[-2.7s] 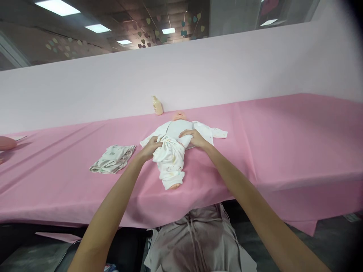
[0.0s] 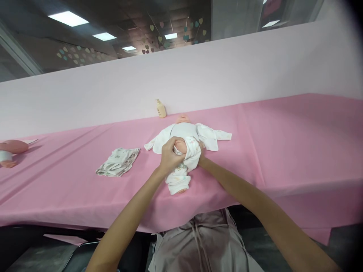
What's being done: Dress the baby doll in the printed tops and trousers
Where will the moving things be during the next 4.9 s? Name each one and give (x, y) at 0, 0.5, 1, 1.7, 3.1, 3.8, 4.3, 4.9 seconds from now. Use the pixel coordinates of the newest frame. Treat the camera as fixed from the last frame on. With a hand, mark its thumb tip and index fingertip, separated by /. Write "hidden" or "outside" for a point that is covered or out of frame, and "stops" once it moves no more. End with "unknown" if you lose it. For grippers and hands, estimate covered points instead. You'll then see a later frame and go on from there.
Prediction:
left hand: (186, 151)/(184, 144) (190, 154)/(188, 141) (176, 145)/(180, 142) (178, 163)/(181, 164) (184, 140)/(183, 148) (181, 148)/(173, 150) (173, 150)/(173, 153) (181, 143)/(176, 148)

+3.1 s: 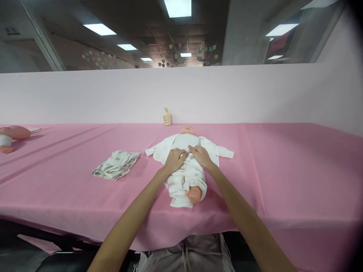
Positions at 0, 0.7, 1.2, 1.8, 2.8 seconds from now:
left hand: (188, 152)/(185, 160) (183, 160)/(176, 161) (175, 160)/(175, 164) (184, 154)/(178, 159) (178, 150)/(174, 155)
right hand: (189, 149)/(190, 157) (191, 151)/(192, 151) (194, 148)/(198, 150) (187, 150)/(187, 154) (194, 148)/(203, 154)

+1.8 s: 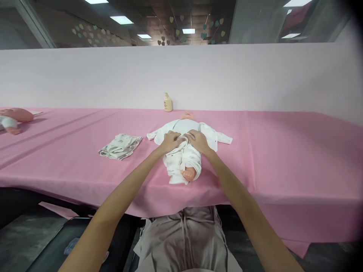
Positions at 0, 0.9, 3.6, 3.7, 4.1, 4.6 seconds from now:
white printed baby trousers: (183, 159) (183, 156) (183, 152) (184, 152) (183, 159) (184, 161)
left hand: (183, 138)/(178, 142) (177, 134)/(174, 139) (172, 133)/(170, 136) (172, 133)/(169, 136) (171, 129)/(170, 133) (172, 132)/(173, 133)
right hand: (186, 134)/(186, 137) (194, 133)/(202, 139) (201, 133)/(202, 130) (201, 133)/(202, 131) (201, 128)/(204, 135) (198, 134)/(196, 135)

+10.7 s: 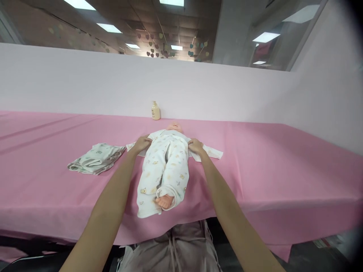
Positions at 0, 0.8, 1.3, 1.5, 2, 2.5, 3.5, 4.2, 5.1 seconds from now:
right hand: (189, 146)/(188, 146) (186, 140)/(191, 138) (186, 143)/(192, 137) (187, 143)/(193, 139) (198, 142)/(199, 137) (199, 139)/(204, 145) (167, 128)/(173, 129) unknown

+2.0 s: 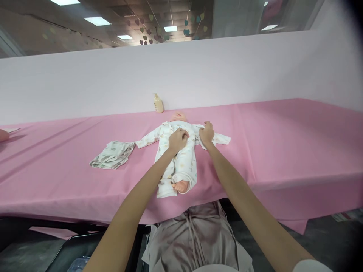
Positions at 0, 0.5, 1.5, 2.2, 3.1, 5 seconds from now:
left hand: (186, 136)/(189, 137) (185, 135)/(188, 137) (186, 136)/(187, 136) (188, 142)/(189, 144) (180, 123)/(183, 120) (175, 120)/(176, 122)
right hand: (204, 129)/(205, 124) (206, 126)/(211, 132) (171, 119)/(177, 119) unknown

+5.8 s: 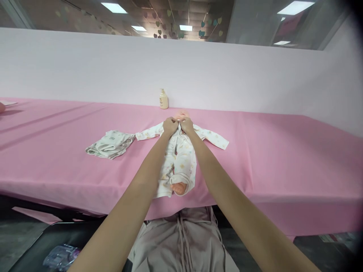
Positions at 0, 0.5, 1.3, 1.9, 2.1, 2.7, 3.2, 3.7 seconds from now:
left hand: (177, 122)/(177, 122) (175, 122)/(175, 124) (176, 122)/(176, 123) (174, 121)/(174, 119) (172, 123)/(175, 119) (176, 130)/(181, 125) stops
right hand: (180, 120)/(178, 122) (178, 123)/(177, 122) (183, 122)/(180, 121) (179, 123)/(176, 121) (176, 122)/(178, 121) (180, 126)/(178, 127) (182, 126)/(180, 128) (179, 128)/(179, 125)

